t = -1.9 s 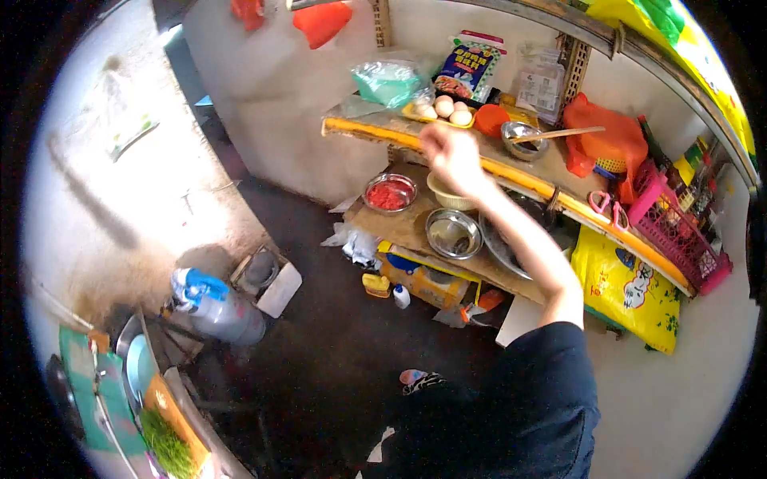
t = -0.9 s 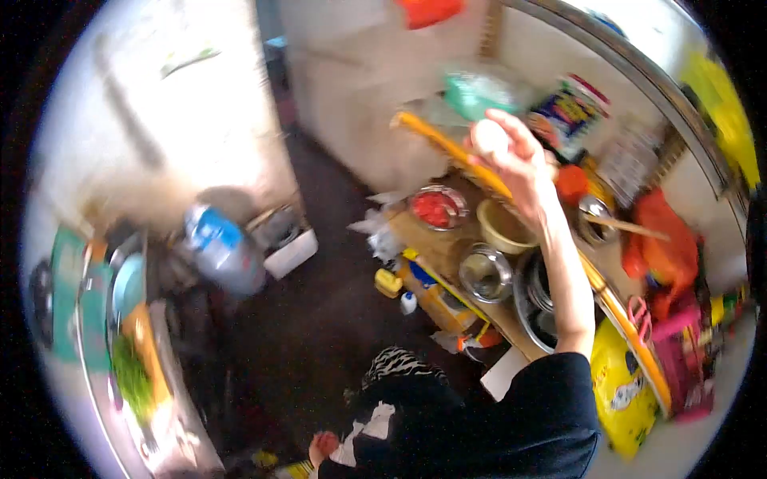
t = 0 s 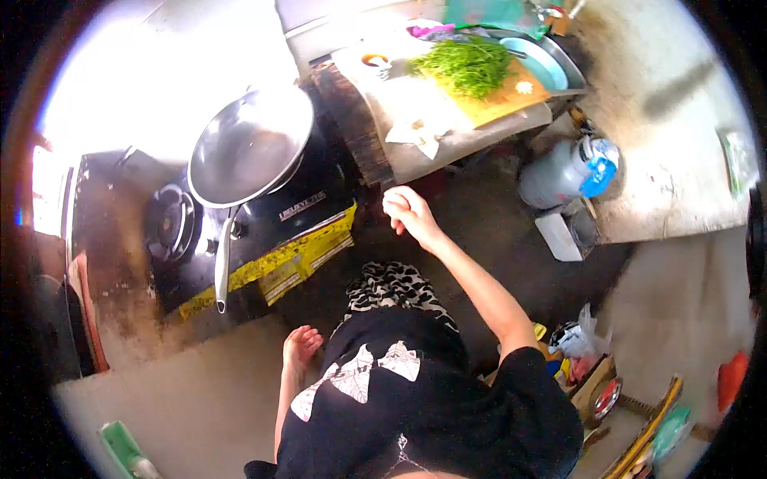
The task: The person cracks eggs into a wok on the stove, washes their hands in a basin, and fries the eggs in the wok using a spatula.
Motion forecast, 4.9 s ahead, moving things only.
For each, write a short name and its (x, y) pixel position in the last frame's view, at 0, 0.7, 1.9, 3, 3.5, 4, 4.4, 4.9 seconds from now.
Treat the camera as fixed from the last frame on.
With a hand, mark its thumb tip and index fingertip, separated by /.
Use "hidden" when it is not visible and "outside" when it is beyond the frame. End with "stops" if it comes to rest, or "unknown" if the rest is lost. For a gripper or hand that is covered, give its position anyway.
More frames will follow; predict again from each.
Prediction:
brown egg: (393, 200) (333, 193) (271, 156) (218, 110) (228, 110) (228, 113) (239, 122) (246, 122)
left hand: (300, 327)/(307, 327) (317, 327)/(322, 327) (188, 211)/(195, 206) (223, 103)/(225, 108) (224, 108)/(227, 109) (229, 115)/(231, 115) (241, 125)/(242, 122) (248, 126)/(248, 124)
right hand: (387, 204)/(386, 198) (330, 205)/(330, 188) (283, 127)/(256, 153) (218, 106)/(221, 108) (221, 104)/(226, 108) (219, 109)/(222, 110) (239, 122)/(238, 122) (251, 121)/(250, 123)

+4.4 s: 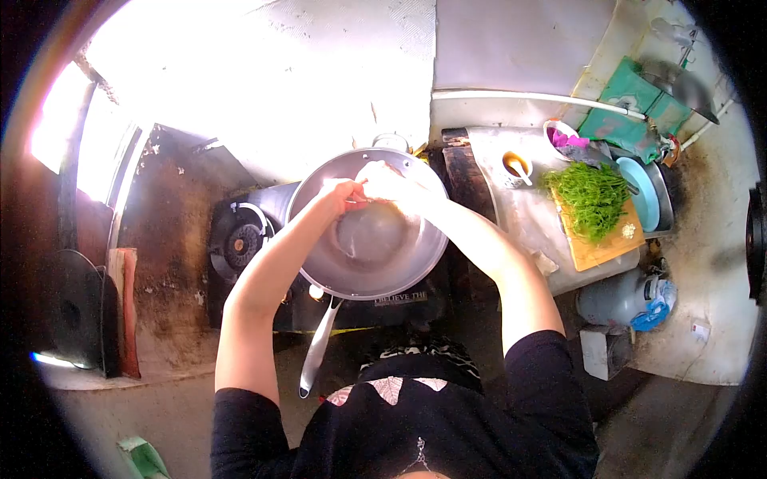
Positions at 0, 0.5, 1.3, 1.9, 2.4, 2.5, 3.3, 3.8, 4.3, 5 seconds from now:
brown egg: (363, 192) (369, 191) (369, 189) (368, 160) (368, 161) (367, 162) (370, 170) (376, 172) (419, 206) hidden
left hand: (362, 191)/(363, 187) (368, 193)/(368, 190) (369, 190)/(367, 190) (349, 167)/(356, 159) (351, 161)/(355, 160) (347, 161)/(353, 160) (347, 182)/(352, 168) (338, 181)/(342, 161) (411, 218)/(418, 189) (547, 353)/(547, 341)
right hand: (364, 192)/(361, 189) (374, 192)/(372, 193) (377, 191)/(370, 185) (384, 162)/(372, 152) (386, 164)/(383, 157) (386, 165)/(381, 158) (382, 178)/(375, 173) (376, 180)/(375, 164) (444, 212)/(424, 199) (650, 371)/(641, 362)

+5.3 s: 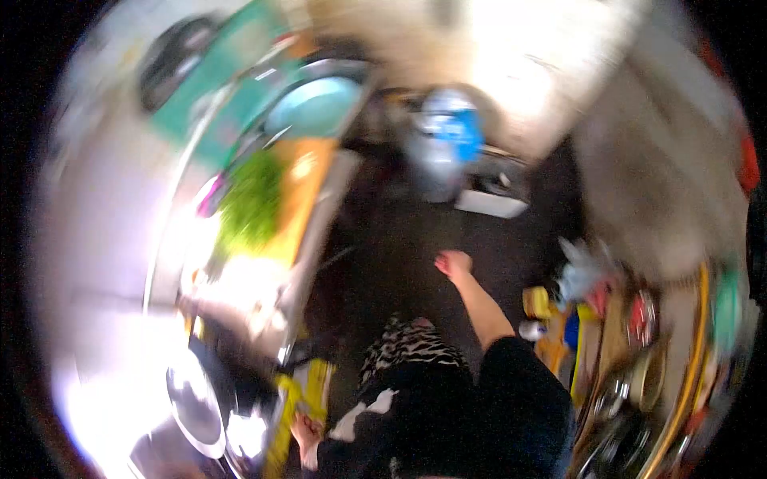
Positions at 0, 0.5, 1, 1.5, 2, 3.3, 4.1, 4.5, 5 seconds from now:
brown egg: hidden hidden hidden (699, 430) (704, 399) (379, 429) (278, 419) (283, 417) (276, 425)
left hand: (295, 407)/(304, 414) outside/(283, 477) (295, 406)/(302, 414) (423, 362)/(425, 375) (452, 364)/(455, 376) (322, 456)/(327, 458) outside/(251, 478) outside/(249, 471) outside
right hand: (443, 250)/(442, 251) (431, 284)/(425, 298) (494, 363)/(496, 355) (697, 405)/(698, 402) (701, 398)/(705, 389) (391, 402)/(376, 396) (275, 402)/(278, 415) (278, 408)/(279, 407) (270, 416)/(270, 413)

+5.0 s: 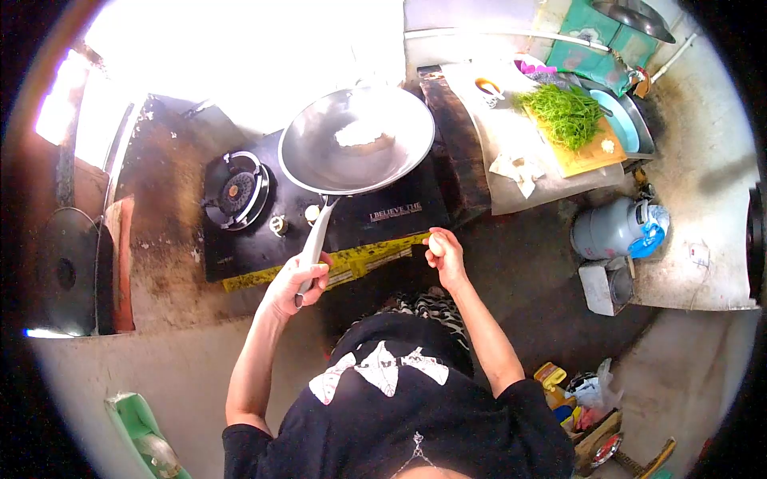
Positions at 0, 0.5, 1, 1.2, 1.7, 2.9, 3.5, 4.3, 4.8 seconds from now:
brown egg: (437, 245) (421, 232) (419, 232) (421, 233) (426, 231) (456, 236) (458, 241) (425, 247) (418, 248)
left hand: (325, 267)/(327, 263) (324, 267)/(327, 263) (324, 267)/(329, 263) (324, 269)/(329, 265) (326, 270)/(329, 265) (336, 269)/(337, 265) (342, 269)/(342, 266) (337, 254)/(349, 252) (344, 259)/(339, 258)
right hand: (437, 233)/(432, 230) (413, 229)/(423, 218) (410, 229)/(420, 217) (412, 230)/(423, 219) (420, 222)/(433, 212) (472, 222)/(451, 225) (478, 224)/(452, 228) (451, 229)/(417, 229) (437, 233)/(407, 234)

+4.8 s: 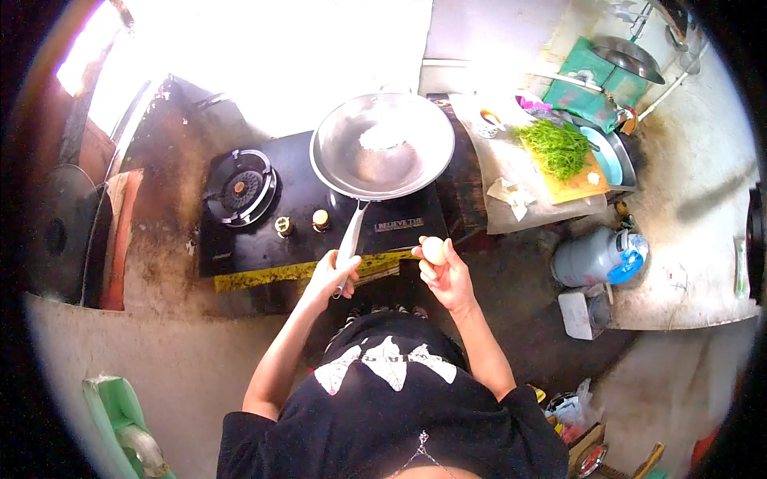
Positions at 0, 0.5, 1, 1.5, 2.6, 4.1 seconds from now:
brown egg: (435, 250) (422, 244) (406, 238) (378, 235) (353, 155) (359, 143)
left hand: (358, 259)/(351, 259) (360, 263)/(353, 262) (397, 240)/(400, 230) (377, 236)/(384, 225) (352, 154)/(351, 149) (355, 147)/(353, 143)

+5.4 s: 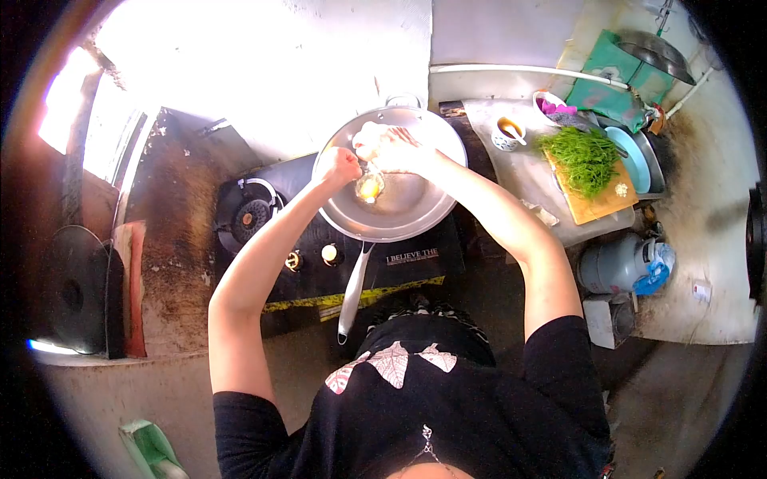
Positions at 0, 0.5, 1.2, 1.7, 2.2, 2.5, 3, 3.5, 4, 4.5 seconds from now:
brown egg: (366, 153) (367, 148) (367, 151) (364, 149) (368, 151) (368, 147) (382, 143) (385, 151) (381, 156) (366, 161)
left hand: (355, 171)/(352, 172) (355, 168)/(351, 168) (349, 169)/(352, 160) (351, 167)/(355, 159) (352, 165)/(356, 154) (352, 169)/(357, 156) (352, 169)/(357, 158) (353, 163)/(357, 160) (351, 157)/(354, 154) (340, 157)/(344, 151)
right hand: (372, 154)/(364, 148) (376, 149)/(367, 143) (366, 148)/(359, 141) (364, 147)/(361, 145) (367, 147)/(362, 145) (368, 149)/(365, 145) (381, 150)/(381, 150) (382, 166)/(384, 145) (378, 168)/(376, 148) (369, 164)/(359, 151)

